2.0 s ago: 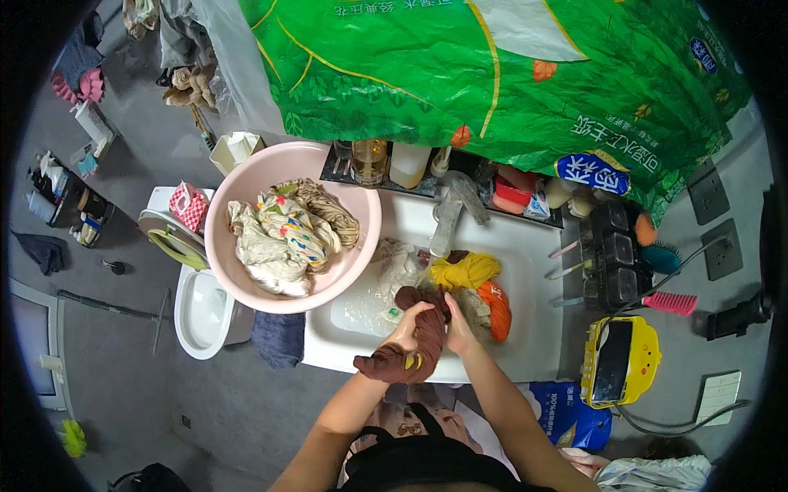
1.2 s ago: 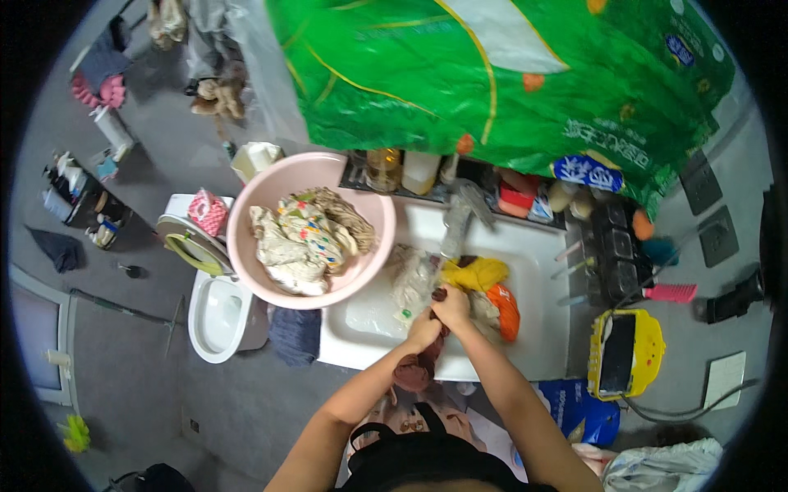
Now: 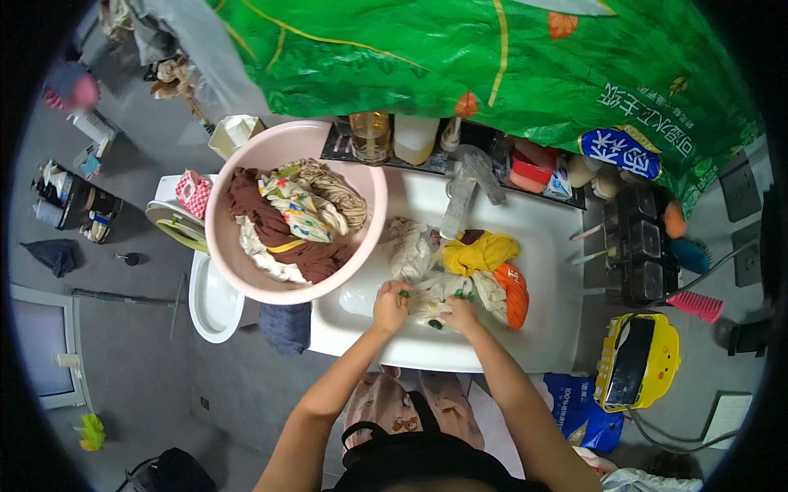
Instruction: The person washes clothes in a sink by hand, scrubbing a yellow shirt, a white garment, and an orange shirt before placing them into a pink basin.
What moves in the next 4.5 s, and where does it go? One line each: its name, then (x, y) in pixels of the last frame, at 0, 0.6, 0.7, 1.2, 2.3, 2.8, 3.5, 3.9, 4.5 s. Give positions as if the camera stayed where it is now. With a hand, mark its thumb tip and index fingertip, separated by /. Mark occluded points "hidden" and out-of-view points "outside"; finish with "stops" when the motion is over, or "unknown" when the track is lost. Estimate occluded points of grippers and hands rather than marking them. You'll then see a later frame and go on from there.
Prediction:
plain off-white garment: (411, 250) (439, 287) (420, 284) (425, 265) (446, 305) (458, 256) (447, 291) (437, 281) (433, 280)
white printed garment with dark green trim: (430, 300) (464, 311) stops
left hand: (404, 303)/(408, 291) (426, 304)/(415, 292) (413, 296)/(397, 279) (428, 282)/(422, 270) (419, 287)/(417, 279) (402, 247)/(410, 222) (400, 271)/(399, 263) (401, 256)/(412, 257) (442, 291)/(445, 284)
right hand: (444, 320)/(453, 309) (452, 293)/(456, 286) (432, 298)/(439, 293) (503, 210)/(493, 214) (476, 308)/(466, 296) (529, 239)/(504, 235) (485, 276)/(478, 273) (461, 263)/(452, 267) (466, 275)/(464, 268)

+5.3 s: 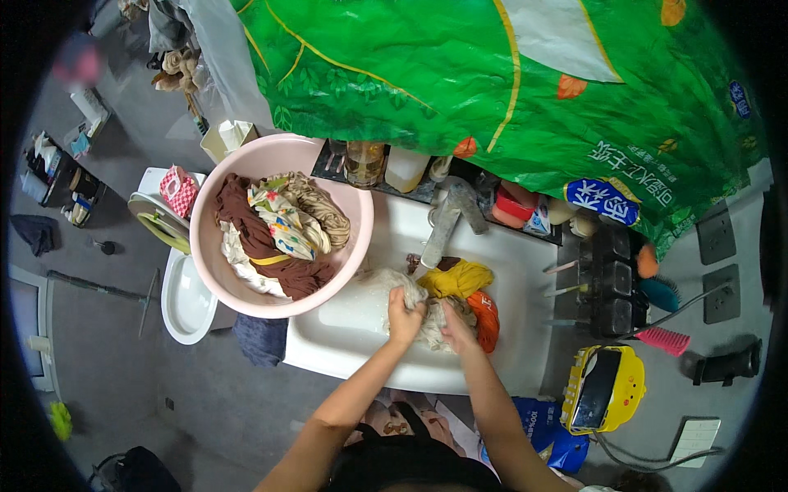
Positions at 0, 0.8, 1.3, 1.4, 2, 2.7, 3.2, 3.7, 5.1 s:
plain off-white garment: (396, 298) (418, 316) (430, 309) (413, 305) (416, 333) (321, 220) (328, 223) stops
white printed garment with dark green trim: (433, 330) (433, 330) (433, 330) (433, 330) (433, 330) (433, 330) (411, 320) (420, 317) (399, 305)
left hand: (419, 305)/(414, 291) (394, 287)/(417, 288) (430, 306)/(421, 302) (419, 302)/(411, 300) (424, 316)/(430, 318) (324, 256)/(326, 244) (389, 325)/(388, 310) (369, 305)/(363, 300) (392, 333)/(391, 328)
right hand: (441, 303)/(440, 313) (435, 312)/(418, 305) (421, 292)/(406, 293) (417, 289)/(404, 291) (420, 324)/(415, 315) (390, 296)/(389, 288) (419, 328)/(427, 327) (468, 314)/(462, 325) (423, 324)/(423, 314)

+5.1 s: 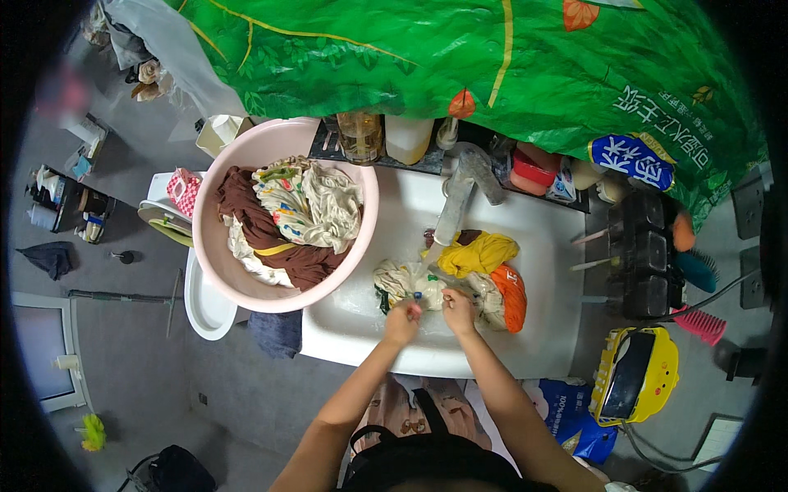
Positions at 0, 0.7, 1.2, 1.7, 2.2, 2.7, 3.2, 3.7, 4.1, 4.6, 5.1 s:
white printed garment with dark green trim: (416, 285) (419, 293) (459, 290) (462, 294) (434, 274) (439, 284) (456, 269) (444, 294) (447, 288) (415, 290) (429, 286)
left hand: (412, 314)/(411, 310) (378, 278)/(382, 277) (406, 290)/(402, 275) (410, 282)/(409, 284) (387, 296)/(383, 281) (405, 279)/(404, 280) (432, 276)/(431, 271) (398, 283)/(391, 279) (364, 234)/(372, 236) (350, 249)/(357, 243) (390, 258)/(396, 261)
right hand: (444, 303)/(443, 293) (450, 294)/(456, 290) (480, 298)/(488, 289) (509, 290)/(505, 284) (435, 294)/(438, 288) (465, 284)/(465, 280) (442, 299)/(451, 290) (474, 284)/(469, 274) (504, 283)/(516, 271) (486, 272)/(466, 263) (461, 263)/(460, 263)

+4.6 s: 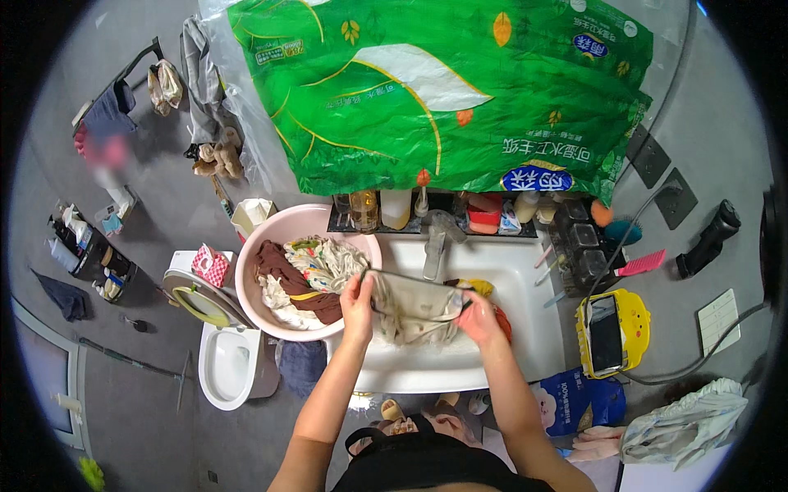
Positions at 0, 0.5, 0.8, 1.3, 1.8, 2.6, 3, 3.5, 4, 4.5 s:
white printed garment with dark green trim: (415, 309) (426, 321) (424, 313) (423, 309) (408, 323) (418, 312) (419, 312) (429, 330) (424, 350) (424, 361)
left hand: (368, 280)/(372, 277) (393, 309)/(397, 311) (396, 304)/(394, 303) (421, 306)/(427, 303) (394, 336)/(411, 345) (411, 311)/(424, 309) (419, 315)/(429, 312) (436, 323)/(447, 321) (436, 340)/(438, 340) (440, 345)/(424, 327)
right hand: (464, 292)/(449, 290) (450, 306)/(449, 308) (447, 304)/(446, 303) (434, 348)/(444, 321) (435, 317)/(435, 303) (443, 328)/(445, 325) (432, 341)/(429, 334) (457, 325)/(436, 348) (421, 325)/(419, 328) (427, 319)/(424, 323)

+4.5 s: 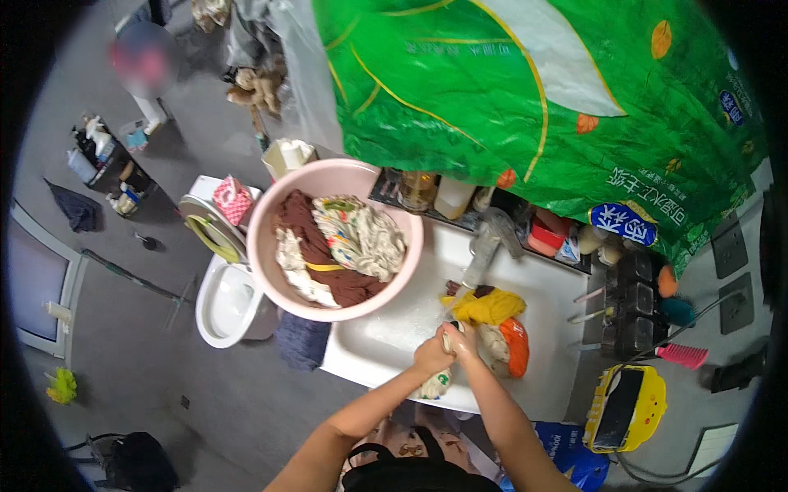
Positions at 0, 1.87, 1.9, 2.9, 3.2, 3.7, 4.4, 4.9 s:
white printed garment with dark green trim: (437, 373) (318, 285) stops
yellow shirt with brown trim: (488, 306) (429, 333) (426, 333) (457, 320) (457, 321) (444, 325) (449, 316) (470, 330)
left hand: (457, 355)/(447, 329) (412, 325)/(416, 321) (409, 325)/(411, 321) (419, 319)/(417, 312) (434, 356)/(429, 346) (389, 323)/(404, 333) (417, 338)/(413, 334) (443, 333)/(444, 326)
right hand: (453, 322)/(448, 323) (448, 333)/(450, 327) (446, 333)/(448, 325) (491, 337)/(498, 330) (449, 354)/(462, 342) (486, 313)/(484, 308) (443, 341)/(441, 338) (484, 372)/(480, 347)

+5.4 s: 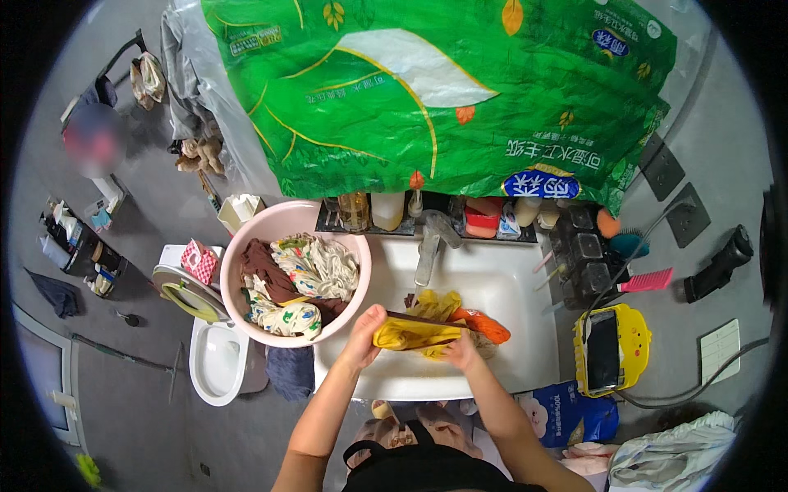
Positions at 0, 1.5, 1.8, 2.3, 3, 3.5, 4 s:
yellow shirt with brown trim: (420, 330) (411, 329) (411, 327) (419, 345) stops
left hand: (383, 318)/(381, 319) (380, 314)/(377, 311) (391, 316)/(389, 313) (395, 342)/(393, 345) (414, 335)/(410, 325) (403, 323)/(396, 329) (421, 357)/(415, 338)
right hand: (457, 323)/(443, 323) (450, 308)/(446, 308) (455, 318)/(452, 313) (448, 345)/(436, 338) (419, 339)/(427, 327) (418, 341)/(420, 336) (422, 335)/(431, 330)

